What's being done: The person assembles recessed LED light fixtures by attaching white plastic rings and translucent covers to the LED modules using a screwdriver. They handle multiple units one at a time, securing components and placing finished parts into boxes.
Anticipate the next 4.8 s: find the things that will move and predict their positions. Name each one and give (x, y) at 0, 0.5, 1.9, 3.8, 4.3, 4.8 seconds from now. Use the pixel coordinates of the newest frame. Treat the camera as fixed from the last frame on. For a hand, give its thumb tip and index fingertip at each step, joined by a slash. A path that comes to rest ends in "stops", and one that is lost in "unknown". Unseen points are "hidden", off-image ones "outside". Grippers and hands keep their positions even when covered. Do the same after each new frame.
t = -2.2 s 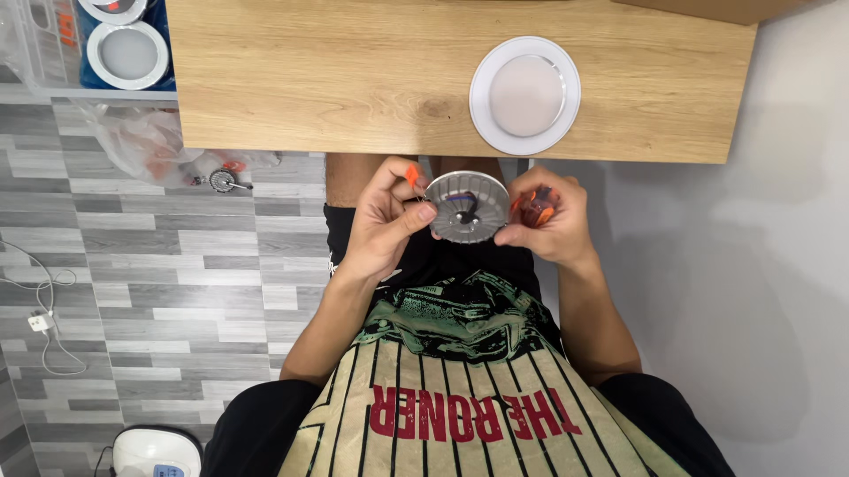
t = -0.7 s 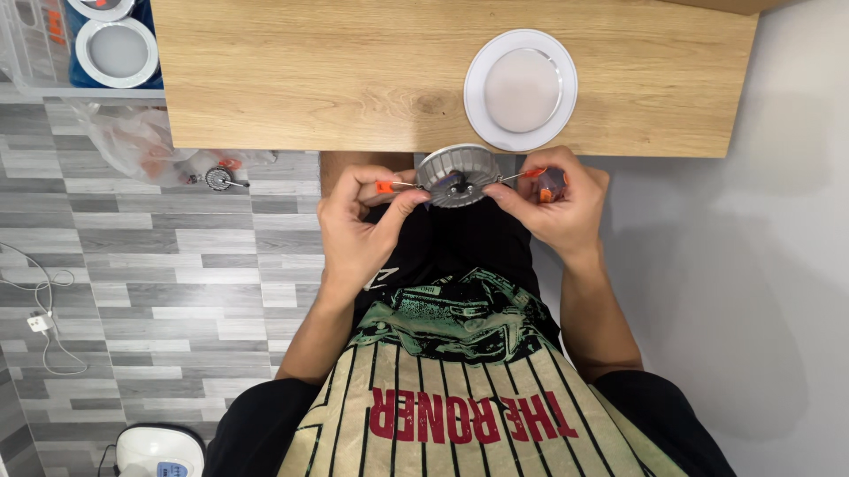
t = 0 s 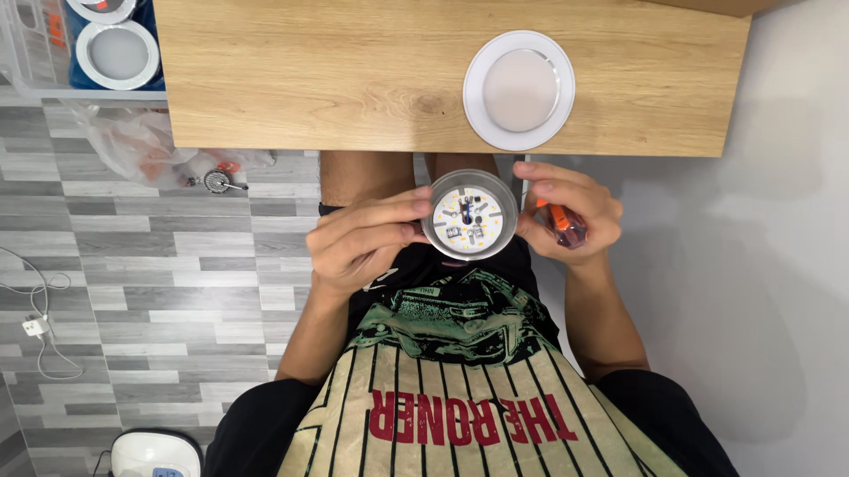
orange-handled screwdriver: (562, 223) (563, 212) (558, 218) (446, 232) (451, 221) (448, 221)
left hand: (430, 237)/(419, 245) (430, 215)/(401, 223) (435, 227)/(409, 212) unknown
right hand: (509, 225)/(536, 195) (511, 208)/(548, 193) (506, 221)/(541, 173) (427, 250)/(432, 230) (434, 233)/(441, 223) (432, 233)/(439, 222)

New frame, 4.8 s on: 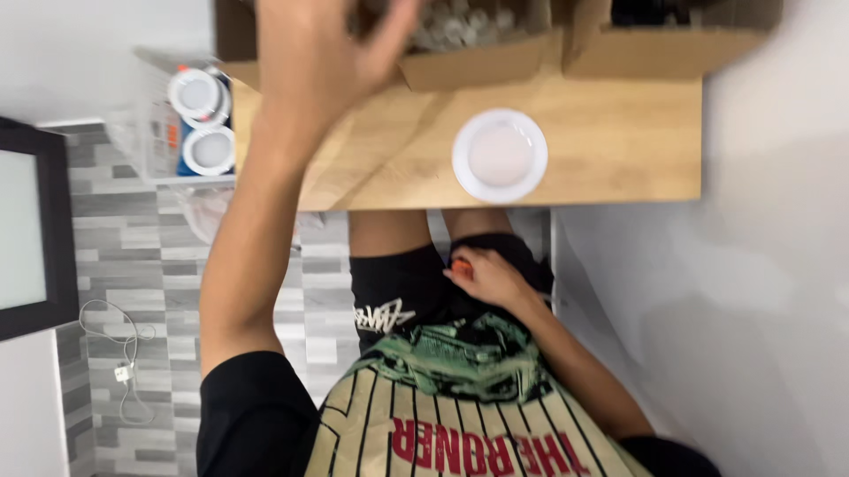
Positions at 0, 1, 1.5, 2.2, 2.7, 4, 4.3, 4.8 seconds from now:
orange-handled screwdriver: (464, 269) (516, 275) (511, 268) (639, 276) (640, 266) (601, 251) (587, 249) (572, 216)
white plastic trim ring: (499, 155) (478, 186) (475, 188) (573, 210) (561, 206) (510, 209) (502, 201) (486, 182)
translucent diffuser disc: (500, 155) (477, 187) (471, 190) (447, 61) (461, 17) stops
left hand: outside/(368, 17) (436, 192)/(469, 171) (435, 187)/(473, 171) (500, 77)/(501, 26) (495, 74)/(491, 25) (481, 212)/(495, 230) (472, 205)/(486, 231) (438, 176)/(442, 178)
right hand: (450, 280)/(457, 270) (470, 257)/(487, 213) (484, 238)/(477, 230) (635, 254)/(638, 247) (629, 241)/(633, 236) (576, 206)/(563, 220) (575, 200)/(551, 210) (565, 182)/(556, 171)

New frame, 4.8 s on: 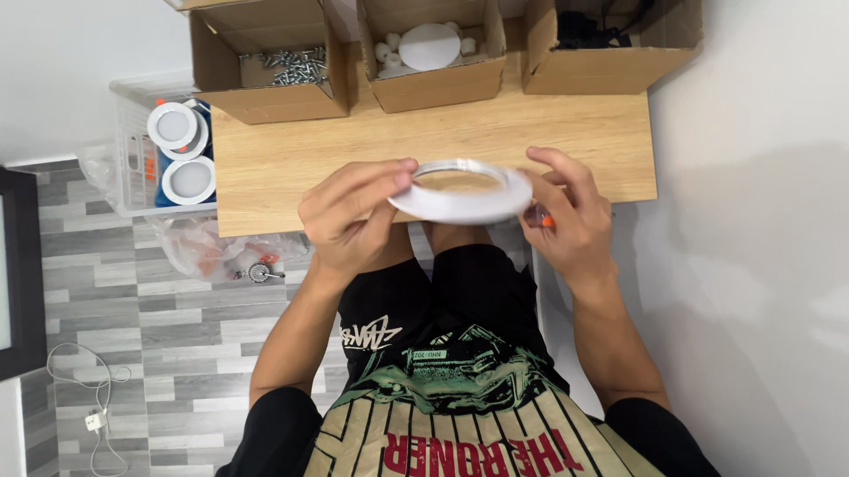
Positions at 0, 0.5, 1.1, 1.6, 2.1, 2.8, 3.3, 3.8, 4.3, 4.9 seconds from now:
orange-handled screwdriver: (541, 219) (548, 185) (541, 164) (543, 161) (538, 158) (475, 155) (489, 158) (487, 170) (470, 165) (470, 160)
white plastic trim ring: (460, 192) (423, 84) outside hidden hidden hidden hidden hidden hidden hidden
white round light cover with diffuser: (190, 180) (190, 180) (190, 180) (190, 180) (190, 180) (190, 180) (190, 180) (188, 178) (185, 180) (153, 211)
left hand: (415, 186)/(419, 188) (388, 119)/(369, 108) outside unknown
right hand: (533, 188)/(524, 178) (456, 180)/(463, 161) (435, 170)/(454, 157) (435, 170)/(452, 161) (432, 169)/(451, 162) (426, 178)/(426, 157) (450, 171)/(462, 158) (464, 184)/(470, 161) (450, 176)/(457, 157) (429, 174)/(437, 154)

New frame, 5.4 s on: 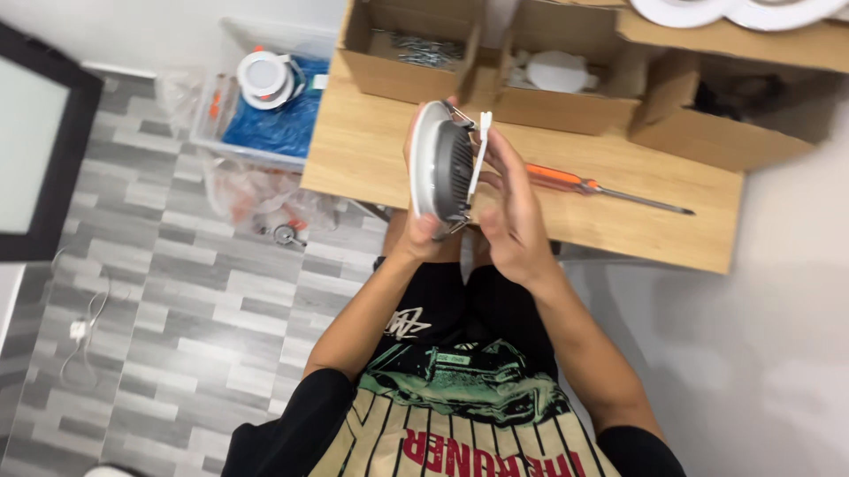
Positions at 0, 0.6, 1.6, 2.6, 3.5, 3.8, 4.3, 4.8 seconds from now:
orange-handled screwdriver: (593, 187) (593, 187) (593, 187) (593, 187) (593, 187) (605, 186) (686, 207) (663, 207)
dark gray LED module housing: (454, 170) (537, 177) (585, 177) (564, 200) (471, 248) (486, 241) (511, 234) (515, 230)
white round light cover with diffuser: (427, 166) (517, 172) (460, 160) (440, 167) stops
left hand: (439, 224)/(446, 132) (541, 243)/(519, 127) (414, 148)/(477, 124) (418, 191)/(388, 149) (477, 309)/(454, 203) (501, 303)/(468, 202) (538, 281)/(493, 204) (543, 274)/(500, 201)
right hand: (484, 220)/(496, 141) (547, 192)/(541, 145) (642, 179)/(612, 141) (622, 189)/(579, 159) (535, 197)/(554, 161) (542, 180)/(563, 168) (752, 216)/(722, 196) (698, 198)/(755, 174)

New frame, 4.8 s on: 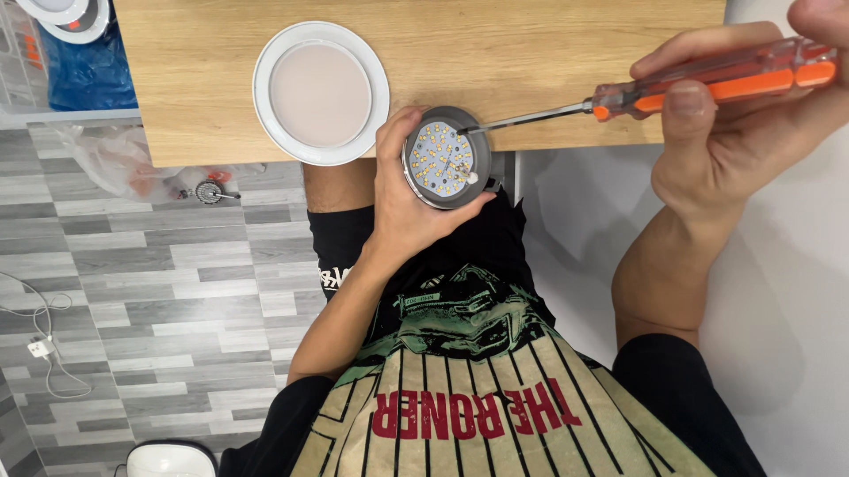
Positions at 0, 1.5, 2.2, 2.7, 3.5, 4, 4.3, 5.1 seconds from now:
orange-handled screwdriver: (637, 99) (593, 92) (589, 89) (595, 88) (556, 93) (547, 94) (544, 94) (583, 114)
right hand: (691, 81)/(790, 24) (584, 106)/outside (651, 109)/outside (627, 75)/(771, 8) (578, 110)/outside (553, 107)/outside (588, 105)/outside (614, 112)/(742, 9)

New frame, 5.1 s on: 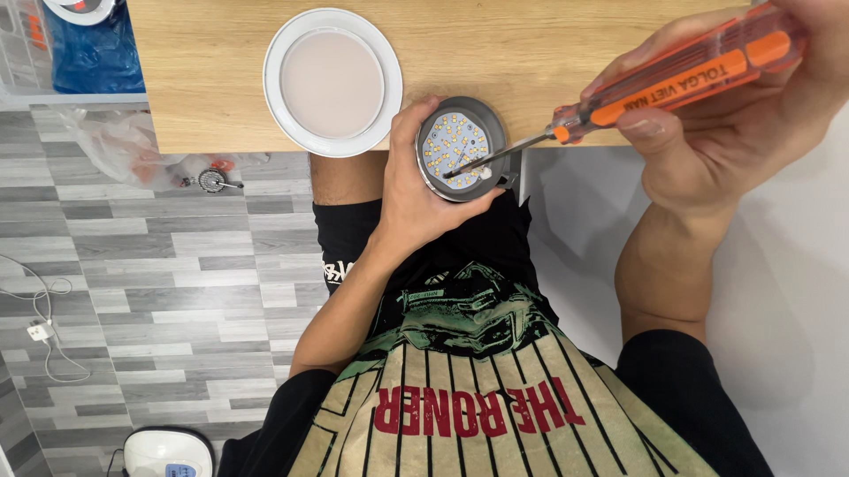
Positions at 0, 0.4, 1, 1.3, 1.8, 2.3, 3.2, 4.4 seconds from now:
orange-handled screwdriver: (604, 110) (600, 109) (589, 134) (587, 143) (596, 131) (642, 96) (628, 112) (612, 128)
right hand: (636, 108)/(781, 3) (625, 111)/(762, 8) (622, 174)/(762, 47) (579, 191)/(748, 63) (597, 164)/(789, 46) (668, 109)/(837, 1) (661, 137)/(796, 26) (631, 156)/(787, 60)

